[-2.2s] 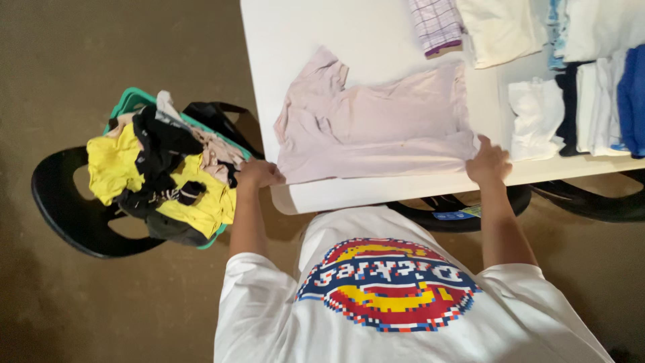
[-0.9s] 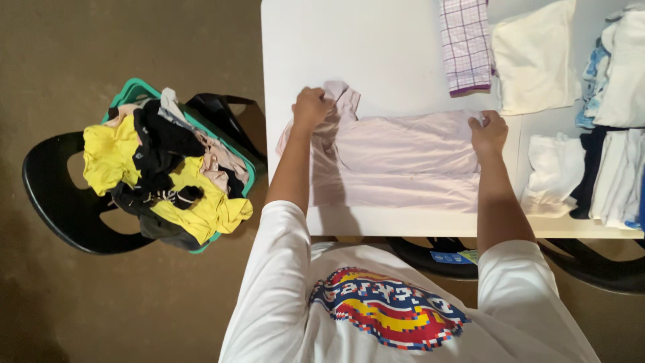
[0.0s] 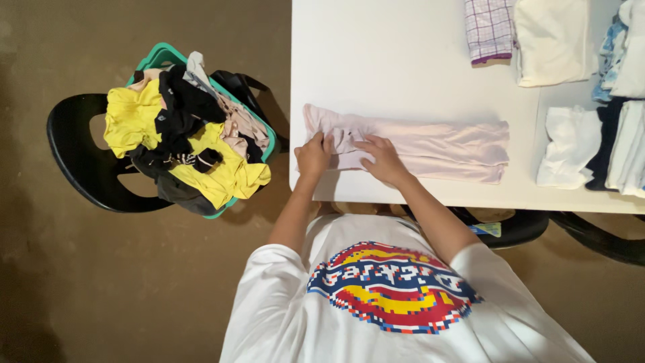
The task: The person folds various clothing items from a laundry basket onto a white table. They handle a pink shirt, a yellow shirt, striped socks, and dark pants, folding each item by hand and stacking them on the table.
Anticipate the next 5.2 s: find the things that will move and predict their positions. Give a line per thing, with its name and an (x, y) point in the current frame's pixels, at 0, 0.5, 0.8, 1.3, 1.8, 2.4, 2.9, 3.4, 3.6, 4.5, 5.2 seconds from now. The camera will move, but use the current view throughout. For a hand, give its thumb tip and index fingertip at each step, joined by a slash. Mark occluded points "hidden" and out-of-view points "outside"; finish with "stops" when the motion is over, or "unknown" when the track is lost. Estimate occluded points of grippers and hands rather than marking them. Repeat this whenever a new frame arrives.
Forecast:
pale pink T-shirt: (405, 148) (419, 147) (428, 146) (415, 142) (364, 134) (338, 130) (340, 139) (448, 168) (576, 193) outside outside
left hand: (331, 137)/(325, 142) (366, 150)/(367, 130) (375, 158)/(380, 135) (376, 146)/(379, 132) (376, 145)/(375, 135) (338, 130)/(330, 125) (325, 143)/(311, 138) (444, 167)/(443, 147) (523, 178)/(523, 157) outside (466, 162)/(469, 129)
right hand: (365, 163)/(358, 147) (392, 154)/(404, 130) (484, 156)/(506, 140) (467, 153)/(489, 143) (421, 148)/(434, 130) (347, 162)/(343, 145) (346, 164)/(346, 137) (446, 169)/(428, 162) (556, 200)/(547, 189) outside (476, 163)/(499, 134)

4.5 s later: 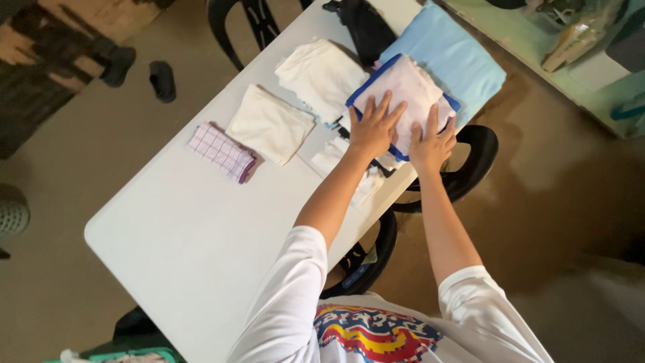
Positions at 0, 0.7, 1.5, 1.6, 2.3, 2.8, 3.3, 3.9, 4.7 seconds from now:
pale pink T-shirt: (405, 101) (367, 168) stops
beige satin shorts: outside outside outside outside (151, 352) outside (235, 329) (238, 269) (238, 288)
yellow shirt: outside outside outside outside outside outside (182, 361) (181, 267) outside
left hand: (392, 131)/(404, 104) (250, 261)/(227, 243) outside outside outside outside outside outside outside
right hand: (416, 126)/(439, 107) (254, 258)/(242, 233) outside outside outside outside outside (161, 279)/(143, 286) (253, 281)/(245, 269)

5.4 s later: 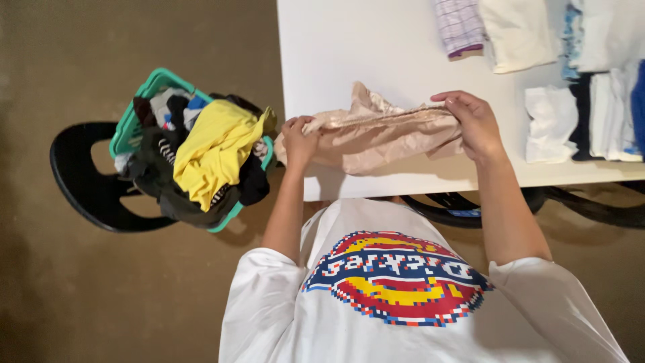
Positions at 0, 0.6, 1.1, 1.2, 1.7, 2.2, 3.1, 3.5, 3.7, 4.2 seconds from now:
beige satin shorts: (378, 136) (422, 132) (394, 149) (391, 154) (385, 114) (388, 55) (432, 146) (433, 150) (437, 156) (386, 120)
left hand: (319, 133)/(314, 121) (346, 55)/(356, 52) (391, 97)/(381, 92) (418, 126)/(411, 107) (384, 61)/(404, 44) (387, 128)/(401, 121) (417, 97)/(429, 79) (426, 79)/(428, 71) (415, 136)/(420, 120) (392, 195)/(394, 170)
right hand: (445, 106)/(434, 100) (515, 142)/(515, 120) (468, 122)/(461, 120) (451, 128)/(441, 121) (436, 92)/(441, 82) (456, 96)/(458, 86) (490, 166)/(485, 164) (486, 174)/(481, 172) (491, 168)/(486, 164) (403, 136)/(407, 112)

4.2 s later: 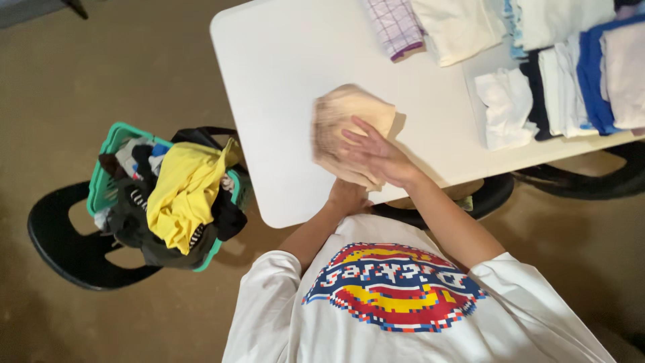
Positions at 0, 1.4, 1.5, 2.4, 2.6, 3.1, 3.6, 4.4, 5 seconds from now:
beige satin shorts: (351, 131) (371, 165) (367, 156) outside outside outside outside (623, 25) (623, 25)
yellow shirt: (186, 192) (186, 192) (186, 192) (186, 192) (186, 192) (186, 192) (186, 192) (186, 192) (255, 161)
left hand: (371, 205)/(369, 178) (340, 160)/(334, 147) (337, 140)/(327, 132) outside outside outside outside (300, 177)/(284, 169) (243, 210)/(227, 208)
right hand: (365, 151)/(366, 124) (390, 158)/(387, 139) (392, 138)/(398, 120) (594, 25)/(611, 2) outside outside (565, 7)/outside (347, 148)/(342, 125) (313, 182)/(302, 167)

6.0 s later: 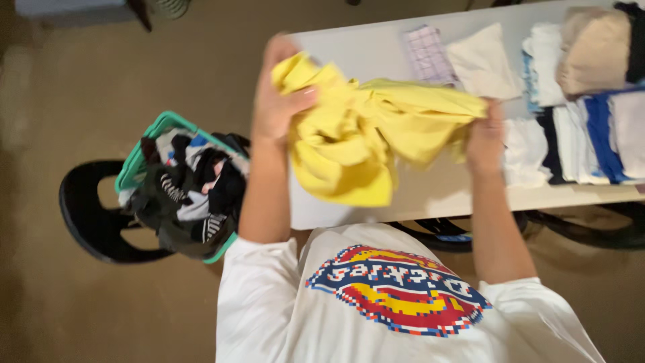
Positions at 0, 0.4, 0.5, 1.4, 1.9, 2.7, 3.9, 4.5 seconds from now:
yellow shirt: (368, 126) (394, 142) (392, 150) (394, 153) (386, 148) (368, 28) (474, 151) (386, 125)
left hand: (312, 96)/(296, 60) (300, 164)/(293, 154) (307, 171)/(301, 161) (424, 200)/(427, 189) (434, 174)/(440, 169) (194, 9)/(192, 0) (364, 129)/(365, 109) (298, 149)/(291, 148)
right hand: (476, 119)/(475, 106) (452, 176)/(453, 159) (449, 190)/(467, 172) (448, 204)/(456, 200) (452, 171)/(462, 155) outside (592, 102)/(599, 93) (503, 177)/(497, 172)

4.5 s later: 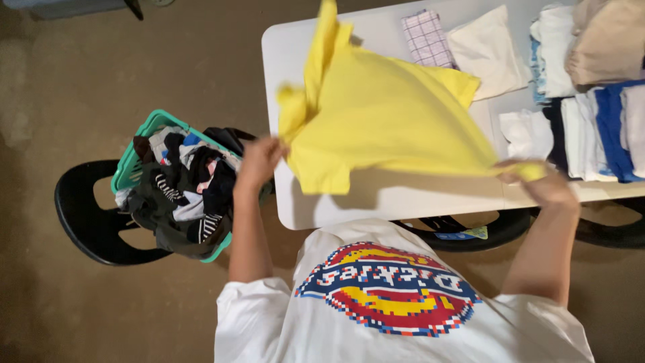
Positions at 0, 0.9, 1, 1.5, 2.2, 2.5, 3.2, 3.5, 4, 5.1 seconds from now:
yellow shirt: (383, 116) (385, 122) (391, 118) (388, 140) (386, 149) (412, 121) (395, 100) (380, 132) (384, 147) (380, 151)
left hand: (286, 148)/(279, 147) (299, 136)/(290, 135) (289, 124)/(288, 128) (269, 63)/(277, 73) (260, 106)/(264, 113) (232, 81)/(241, 87) (268, 108)/(266, 103) (287, 162)/(281, 161) (283, 180)/(280, 179) (283, 112)/(276, 114)
right hand: (505, 175)/(499, 170) (477, 149)/(480, 146) (505, 139)/(505, 133) (504, 135)/(537, 113) (519, 148)/(519, 136) (598, 121)/(601, 106) (548, 136)/(568, 115) (467, 178)/(482, 171) (470, 194)/(485, 183) (471, 114)/(479, 113)

